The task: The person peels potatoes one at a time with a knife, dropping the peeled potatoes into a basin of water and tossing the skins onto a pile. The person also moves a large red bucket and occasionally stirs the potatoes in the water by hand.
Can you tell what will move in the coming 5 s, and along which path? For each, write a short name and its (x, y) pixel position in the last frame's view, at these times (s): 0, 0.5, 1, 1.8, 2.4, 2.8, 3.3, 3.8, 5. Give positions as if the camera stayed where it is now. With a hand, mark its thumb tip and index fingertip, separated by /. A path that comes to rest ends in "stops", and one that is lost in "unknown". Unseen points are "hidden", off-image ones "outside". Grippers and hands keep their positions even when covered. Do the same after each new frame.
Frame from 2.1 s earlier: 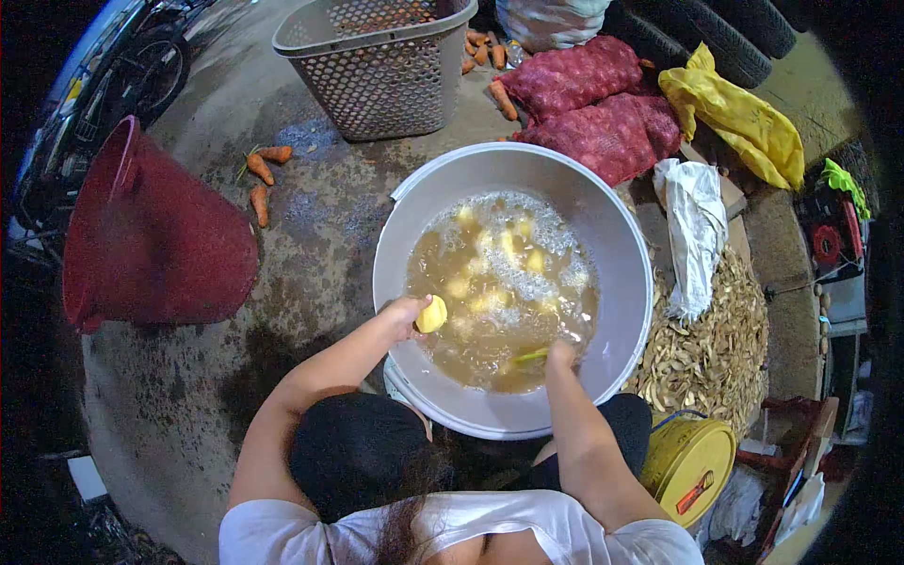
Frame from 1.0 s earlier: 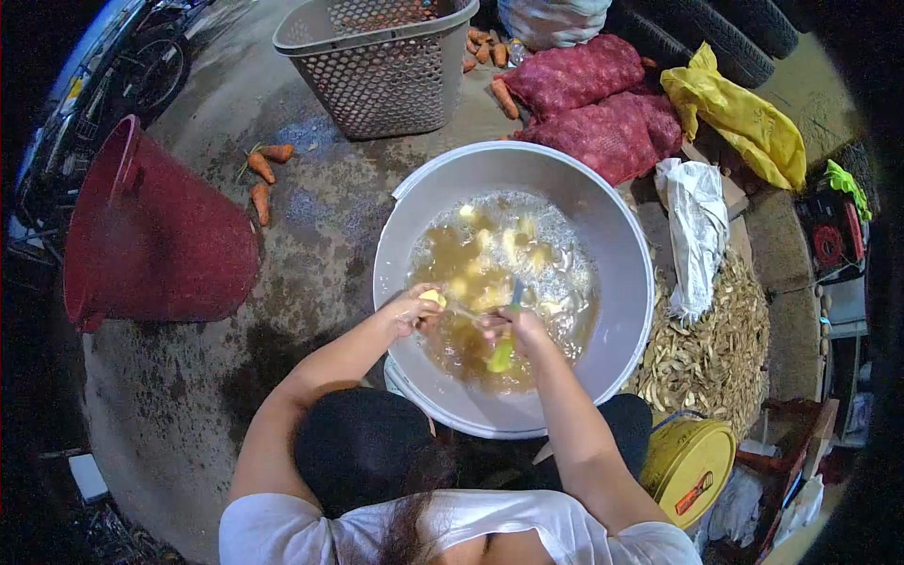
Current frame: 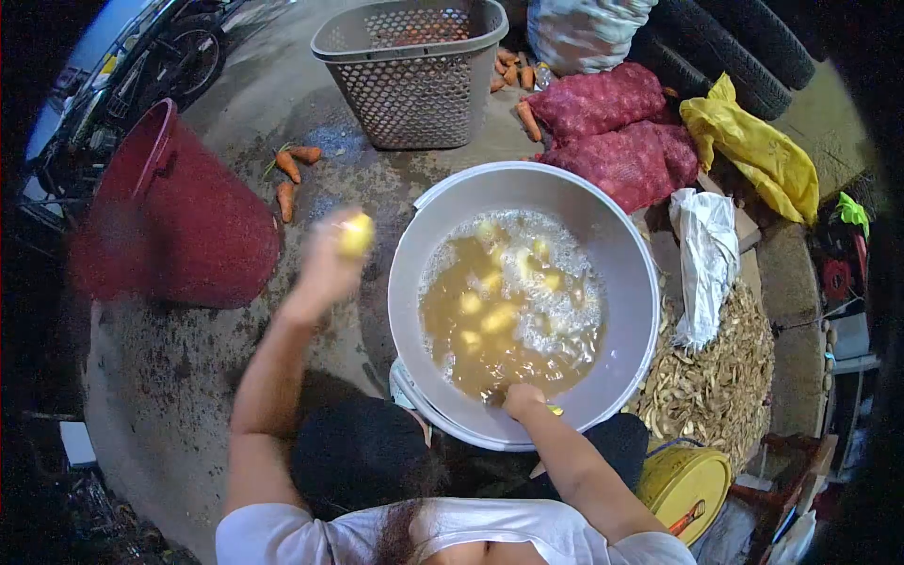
knife with yellow-green handle: (544, 405) (535, 400) (518, 370) (499, 367) (498, 357) (491, 345) (521, 337) (488, 327) (478, 331)
small peeled potato chunk: hidden hidden hidden (430, 296) (437, 319) (452, 331) (434, 336) stops
peeled potato half: hidden hidden hidden hidden (481, 346) (470, 328) (454, 313) (455, 312) (459, 322)
left hand: (360, 249)/(359, 218) (102, 187)/(95, 173) (246, 142)/(242, 123) (419, 282)/(433, 290) (450, 329)/(452, 319) (470, 346)/(476, 321) (449, 316)/(457, 309) (446, 319)/(460, 303) (452, 323)/(464, 317)
right hand: (510, 402)/(514, 401) (512, 396)/(514, 397) (514, 371)/(518, 369) (475, 369)/(465, 356) (485, 344)/(481, 328) (481, 321)/(477, 319) (508, 323)/(510, 318) (484, 338)/(488, 303) (474, 330)/(468, 311)

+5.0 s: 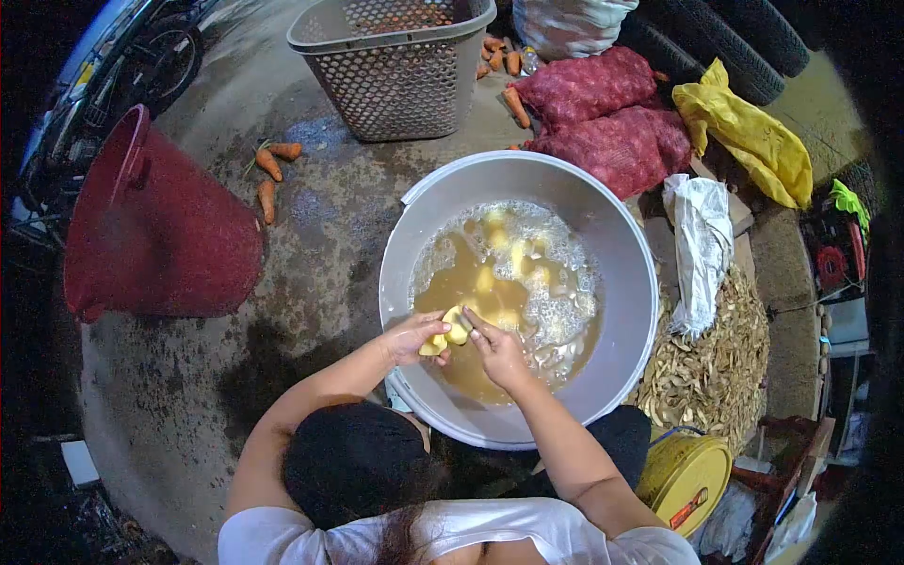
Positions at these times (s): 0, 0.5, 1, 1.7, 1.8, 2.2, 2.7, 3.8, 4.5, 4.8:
knife with yellow-green handle: (476, 335) (492, 343) (471, 338) (478, 331) (476, 332) (491, 347) (490, 343) (473, 328) (489, 334) (487, 330)
left hand: (449, 327)/(461, 319) (444, 332)/(457, 312) (437, 321)/(454, 315) (443, 320)/(455, 315) (448, 322)/(460, 313) (443, 326)/(456, 315) (451, 339)/(459, 307) stops
right hand: (472, 334)/(465, 314) (484, 341)/(493, 308) (468, 344)/(470, 304) (472, 328)/(469, 310) (474, 331)/(473, 310) (487, 323)/(475, 328) (485, 338)/(494, 305) (474, 338)/(475, 309) (484, 330)/(483, 314) (490, 331)/(490, 320)

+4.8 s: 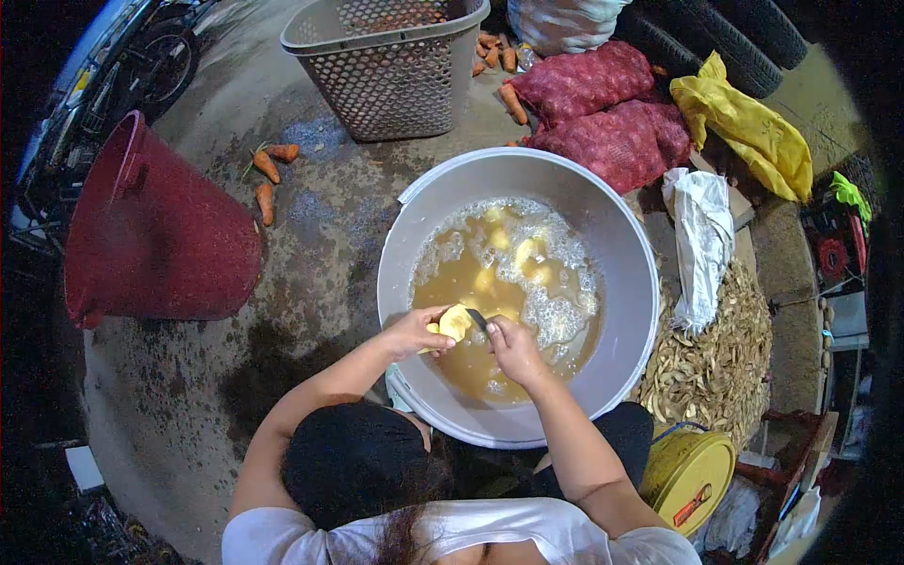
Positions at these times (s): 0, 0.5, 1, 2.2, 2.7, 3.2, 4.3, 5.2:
knife with yellow-green handle: (486, 329) (468, 334) (466, 335) (473, 336) (462, 329) (463, 330) (483, 351) (470, 334)
left hand: (454, 342)/(461, 311) (455, 339)/(460, 325) (454, 339)/(458, 327) (453, 340)/(460, 322) (454, 337)/(458, 324) (454, 340)/(455, 333) (460, 342)/(460, 310) (452, 334)/(448, 308)
right hand: (490, 330)/(490, 319) (475, 343)/(472, 307) (468, 342)/(465, 312) (469, 341)/(462, 312) (466, 335)/(462, 312) (463, 335)/(461, 316) (472, 328)/(468, 329) (471, 336)/(480, 310)

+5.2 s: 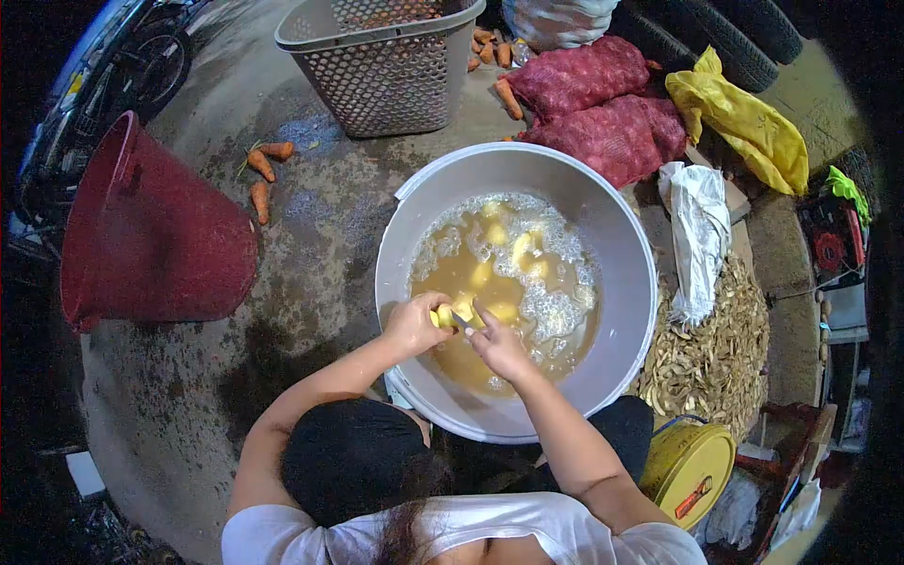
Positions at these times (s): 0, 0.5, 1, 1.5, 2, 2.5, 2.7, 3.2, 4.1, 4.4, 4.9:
knife with yellow-green handle: (469, 329) (485, 331) (513, 352) (540, 363) (482, 319) (561, 368) (564, 366) (518, 325) (469, 355) (460, 338) (510, 342)
small peeled potato chunk: (434, 319) (432, 319) (423, 335) (411, 325) (433, 340) (58, 214) hidden hidden hidden hidden hidden
peeled potato half: (452, 315) (450, 315) (448, 311) (431, 293) (461, 315) (60, 197) (95, 214) hidden hidden hidden hidden
left hand: (452, 330)/(447, 304) (454, 332)/(445, 305) (445, 311)/(447, 304) (410, 284)/(436, 293) (451, 310)/(461, 318) (65, 195)/(51, 209) (85, 180)/(70, 181) (433, 267)/(432, 252) (459, 306)/(443, 287) (431, 272)/(432, 278) (459, 342)/(463, 322)
right hand: (470, 332)/(479, 306) (481, 326)/(483, 309) (503, 314)/(497, 314) (526, 333)/(525, 342) (474, 304)/(480, 296) (548, 338)/(547, 342) (552, 340)/(551, 341) (503, 323)/(497, 306) (470, 309)/(454, 316) (459, 301)/(447, 316) (496, 296)/(495, 311)

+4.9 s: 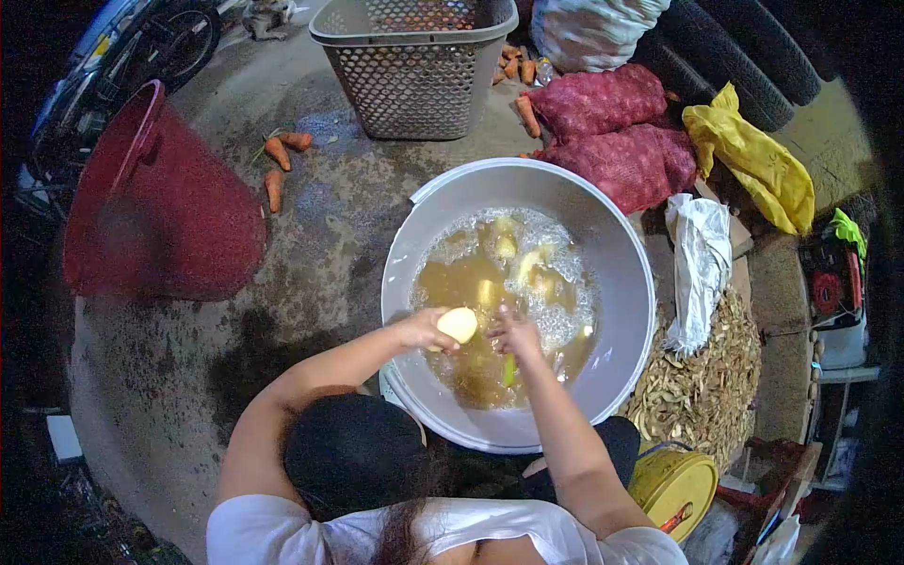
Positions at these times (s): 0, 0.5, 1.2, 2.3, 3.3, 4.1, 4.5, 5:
knife with yellow-green handle: (508, 353) (473, 353) (519, 392) (454, 320) (450, 324) (457, 333) (469, 325) (516, 359)
large peeled potato: (456, 326) (401, 290) (392, 269) (426, 293) (431, 297) (434, 299) (434, 305) (332, 229)
left hand: (460, 348)/(466, 330) (398, 279)/(404, 263) (377, 243)/(382, 242) (413, 268)/(427, 273) (418, 276)/(433, 279) (418, 278)/(434, 281) (423, 285)/(435, 289) (311, 208)/(317, 203)
right hand: (500, 307)/(497, 321) (459, 350)/(449, 332) (509, 356)/(521, 349) (443, 324)/(451, 317) (441, 329)/(452, 327) (437, 333)/(451, 326) (452, 320)/(467, 315) (510, 366)/(517, 355)

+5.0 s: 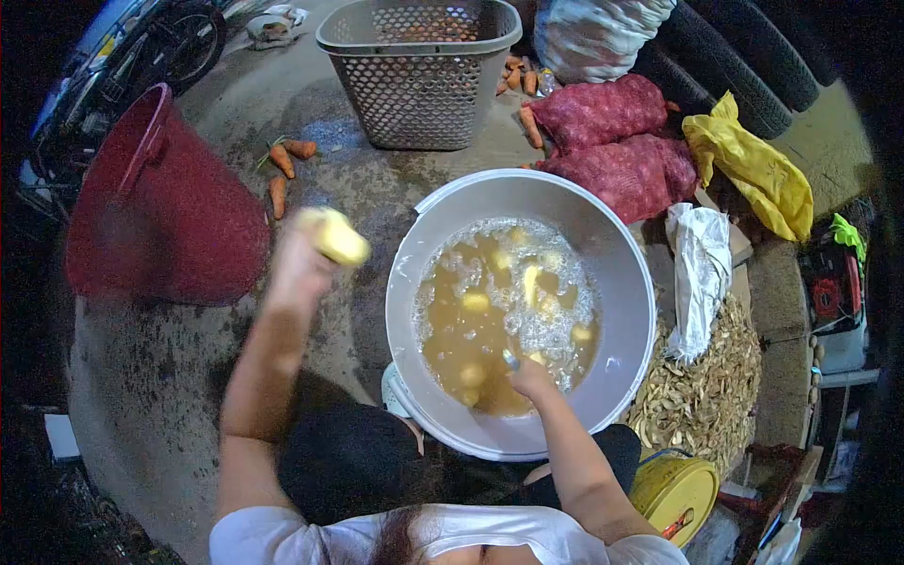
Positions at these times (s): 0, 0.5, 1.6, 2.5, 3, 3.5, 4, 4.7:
knife with yellow-green handle: (518, 367) (570, 359) hidden (561, 386) (531, 350) (508, 360) (488, 351) (466, 335)
long oval peeled potato: hidden hidden hidden (456, 312) (434, 305) (430, 302) (436, 305) (439, 311)
left hand: (319, 216)/(324, 211) (91, 198)/(78, 196) (262, 177)/(254, 158) (453, 316)/(462, 329) (442, 317)/(448, 320) (424, 287)/(441, 298) (429, 293)/(446, 302) (432, 297)/(446, 308)
right hand: (512, 374)/(520, 364) (556, 362)/(571, 353) (518, 368)/(528, 355) (553, 364)/(555, 363) (520, 334)/(524, 331) (497, 332)/(486, 337) (482, 335)/(473, 330) (459, 334)/(464, 310)

